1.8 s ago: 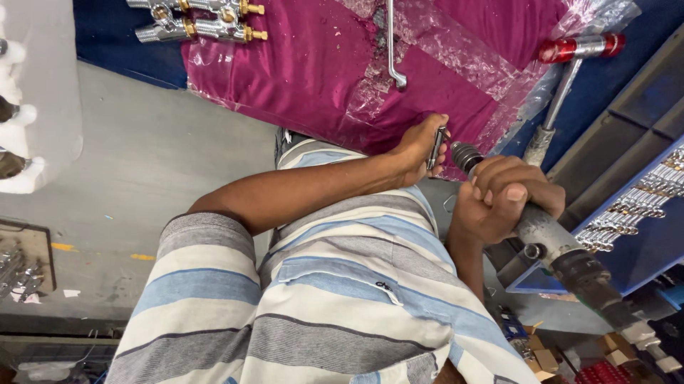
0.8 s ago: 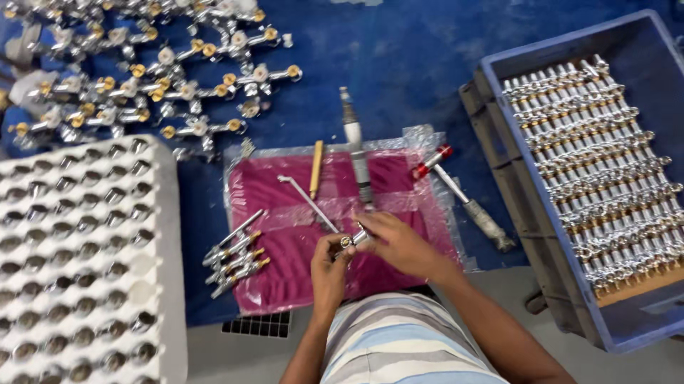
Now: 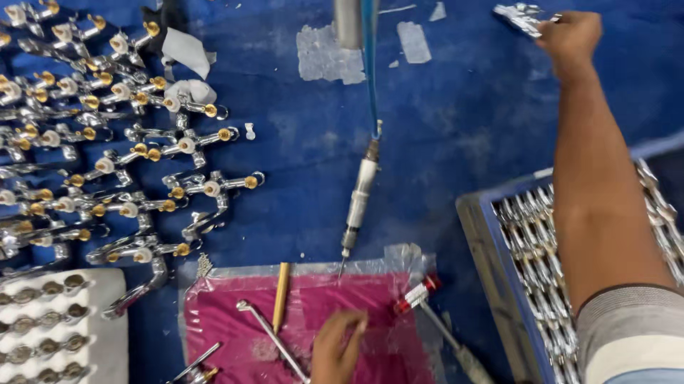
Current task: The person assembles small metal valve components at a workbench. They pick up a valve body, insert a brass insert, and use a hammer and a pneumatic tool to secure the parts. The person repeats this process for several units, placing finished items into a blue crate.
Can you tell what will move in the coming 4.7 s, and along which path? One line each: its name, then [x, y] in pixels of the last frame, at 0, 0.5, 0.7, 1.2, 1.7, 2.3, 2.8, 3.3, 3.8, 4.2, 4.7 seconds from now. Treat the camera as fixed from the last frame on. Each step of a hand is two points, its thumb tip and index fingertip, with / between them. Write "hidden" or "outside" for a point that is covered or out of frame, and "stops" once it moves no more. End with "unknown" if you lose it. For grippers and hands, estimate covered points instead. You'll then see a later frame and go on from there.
chrome valve body with brass stem: [196, 379] [196, 379] [196, 379] [183, 370] [206, 361] outside outside outside outside outside outside
chrome lever handle cap: hidden hidden hidden [69, 366] outside outside outside outside outside outside outside
left hand: [362, 326]/[360, 317] outside/[356, 381] outside [221, 351]/[213, 345] [227, 352]/[205, 341] outside/[252, 382] outside outside outside outside outside
right hand: [535, 12]/[542, 8] [436, 113]/[435, 98] [346, 283]/[336, 265] [86, 381]/[77, 367] unknown

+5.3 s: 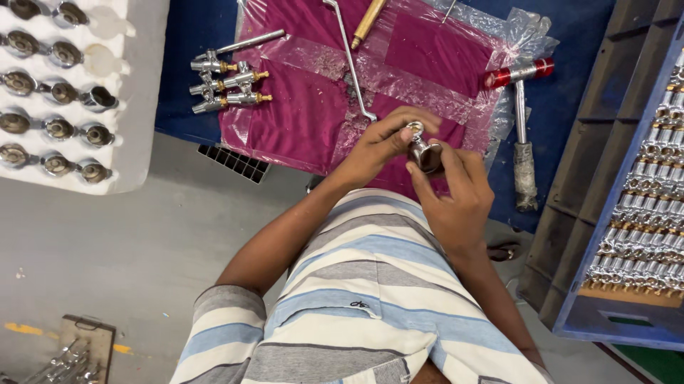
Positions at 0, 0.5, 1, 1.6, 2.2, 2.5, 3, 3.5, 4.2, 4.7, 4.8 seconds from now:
red-headed hammer: [520, 115] [520, 115] [520, 115] [520, 115] [520, 115] [520, 115] [520, 115] [520, 115] [473, 156] [487, 160] [476, 162]
brass punch rod: [369, 20] [369, 20] [369, 20] [369, 20] [369, 20] [369, 20] outside [431, 63] [428, 83] [429, 75] [435, 77]
chrome valve body with brass stem: [415, 131] [408, 123] [423, 130] [435, 108] [447, 100] [438, 96] [437, 86] [440, 100] [442, 112] stops
chrome lever handle cap: [426, 156] [429, 151] [439, 152] [439, 131] [459, 110] [442, 111] [450, 107] [454, 109] [454, 116] stops
left hand: [408, 130]/[428, 131] [405, 122]/[420, 123] [426, 134]/[439, 128] [428, 111]/[447, 100] [433, 112]/[454, 99] [427, 103]/[447, 95] [393, 16]/outside [439, 84]/[443, 64] [444, 89]/[440, 80] [448, 86]/[441, 79] [453, 87]/[447, 78]
right hand: [412, 167]/[435, 141] [419, 165]/[440, 138] [428, 165]/[449, 138] [421, 139]/[444, 120] [454, 117]/[459, 105] [438, 123]/[440, 128] [434, 107]/[447, 88] [437, 108]/[446, 91] [471, 162]/[465, 160] [479, 163]/[471, 157] [473, 164]/[466, 163]

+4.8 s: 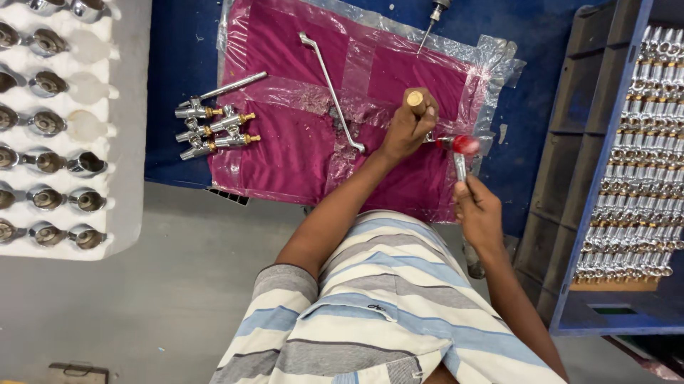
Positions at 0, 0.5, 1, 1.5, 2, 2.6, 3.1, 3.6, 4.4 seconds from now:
pneumatic screwdriver: [439, 9] [439, 9] [439, 9] [439, 9] [439, 9] [439, 9] [439, 9] outside [509, 238]
red-headed hammer: [462, 179] [481, 190] [486, 141] [483, 145] stops
brass punch rod: [416, 103] [407, 106] [418, 99] [430, 108] [319, 4] stops
chrome valve body with brass stem: [427, 137] [427, 137] [420, 127] [412, 117] [404, 107] [396, 143] [405, 117] [381, 93] [402, 192]
chrome lever handle cap: [438, 140] [438, 140] [429, 134] [421, 128] [412, 122] [408, 153] [406, 130] [385, 106] [404, 192]
left hand: [433, 110]/[426, 103] [431, 115]/[423, 114] [432, 106]/[427, 102] [431, 100]/[432, 87] [374, 51]/[391, 41] [389, 145]/[395, 131] [410, 149]/[414, 117] [389, 107]/[391, 90] [406, 165]/[413, 181]
right hand: [459, 182]/[452, 179] [468, 190]/[459, 182] [448, 150]/[466, 129] [407, 128]/[416, 113] [402, 128]/[413, 106] [407, 160]/[412, 142] [404, 156]/[423, 122] outside [524, 232]/[504, 224]

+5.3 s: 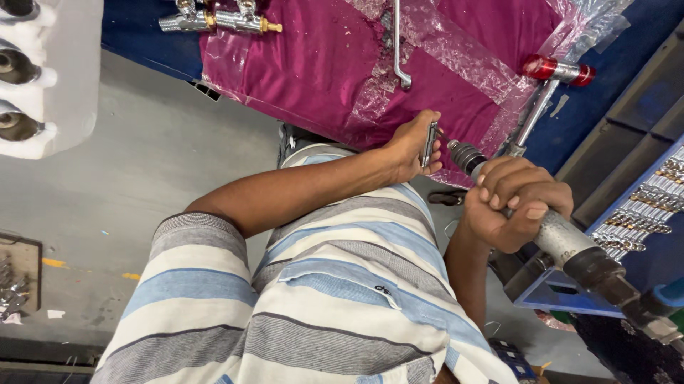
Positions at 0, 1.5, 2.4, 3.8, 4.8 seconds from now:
pneumatic screwdriver: [550, 233] [533, 220] outside stops
chrome valve body with brass stem: [427, 144] [433, 152] [375, 85] hidden hidden
chrome lever handle cap: [431, 144] [436, 152] [401, 85] hidden hidden
chrome valve body with brass stem: [242, 21] [242, 21] [242, 21] [242, 21] [332, 96]
left hand: [437, 115]/[439, 133] [440, 123]/[442, 141] [383, 97]/[394, 75] [362, 19]/outside [350, 61]/[357, 44]
right hand: [541, 210]/[519, 201] [518, 179]/[506, 183] [406, 90]/[410, 53] outside outside

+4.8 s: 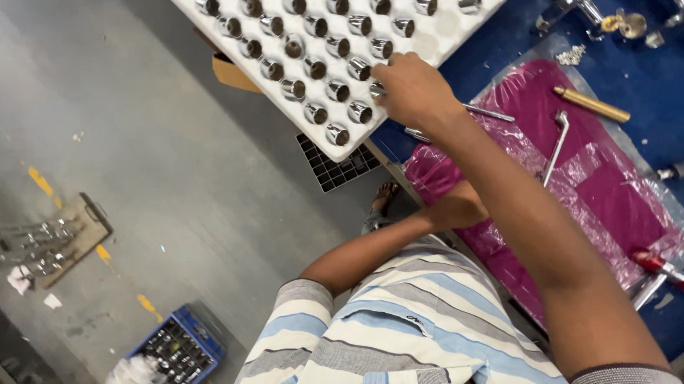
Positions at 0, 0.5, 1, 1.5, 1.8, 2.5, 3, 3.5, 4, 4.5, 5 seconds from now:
red-headed hammer: [649, 290] [649, 290] [649, 290] [649, 290] [649, 290] [649, 290] [649, 290] [649, 290] [638, 315] [639, 305] [659, 282]
chrome valve body with brass stem: [491, 219] [505, 252] [504, 231] [593, 287] [622, 297] [618, 297] [600, 277] [597, 273] [593, 239] [601, 236] [590, 221]
chrome lever handle cap: [379, 90] [385, 76] [617, 259] [597, 320] [600, 303] [617, 305] [574, 291] [572, 280] [574, 256] [583, 259] [573, 233]
left hand: [494, 206]/[503, 199] [509, 262]/[509, 252] [512, 236]/[514, 230] [561, 287]/[586, 275] [576, 289]/[612, 287] [589, 308]/[609, 289] [571, 263]/[577, 272] [570, 297]/[591, 261] [567, 262]/[606, 229] [579, 262]/[609, 228] [578, 238]/[576, 221]
right hand: [381, 102]/[377, 77] [388, 89]/[373, 63] [619, 262]/[627, 252] [596, 330]/[603, 316] [603, 314]/[603, 295] [610, 307]/[602, 288] [559, 292]/[602, 288] [556, 292]/[594, 281] [610, 317]/[604, 313] [620, 310]/[630, 302] outside

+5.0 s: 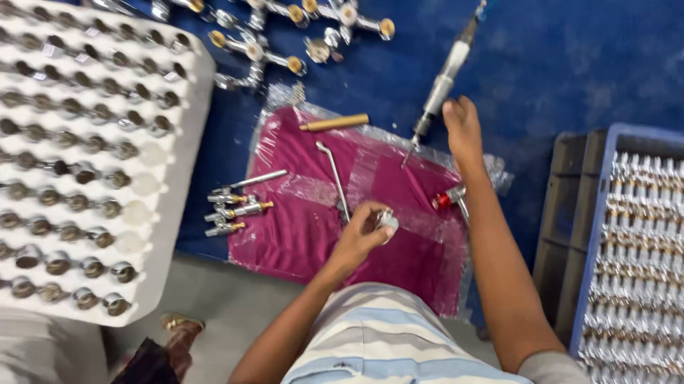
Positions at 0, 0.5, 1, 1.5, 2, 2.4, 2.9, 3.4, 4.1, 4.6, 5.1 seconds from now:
pneumatic screwdriver: [446, 80] [527, 202] [531, 371] [489, 342] [485, 348] [498, 338] [531, 338] [442, 156] [455, 89] stops
chrome valve body with brass stem: [383, 218] [376, 264] [414, 274] [420, 278] [425, 285] [427, 286] [416, 278] [334, 239] [506, 181] outside hidden
chrome lever handle cap: [389, 226] [380, 267] [417, 273] [423, 277] [428, 285] [429, 285] [419, 278] [354, 240] [534, 187] hidden hidden
left hand: [392, 230]/[389, 212] [371, 241]/[395, 246] [415, 249]/[423, 264] [420, 252]/[428, 266] [423, 257]/[432, 271] [425, 261]/[433, 275] [411, 249]/[423, 266] [345, 250]/[343, 232] [493, 211]/[491, 183] [365, 246]/[365, 241] [297, 219]/[291, 205]
right hand: [450, 103]/[453, 97] [550, 199]/[526, 189] [502, 344]/[504, 342] [447, 312]/[453, 308] [437, 308]/[445, 307] [455, 304]/[459, 305] [480, 308]/[488, 310] [421, 171]/[425, 164] [529, 195]/[540, 186] outside [513, 126]/[503, 118]

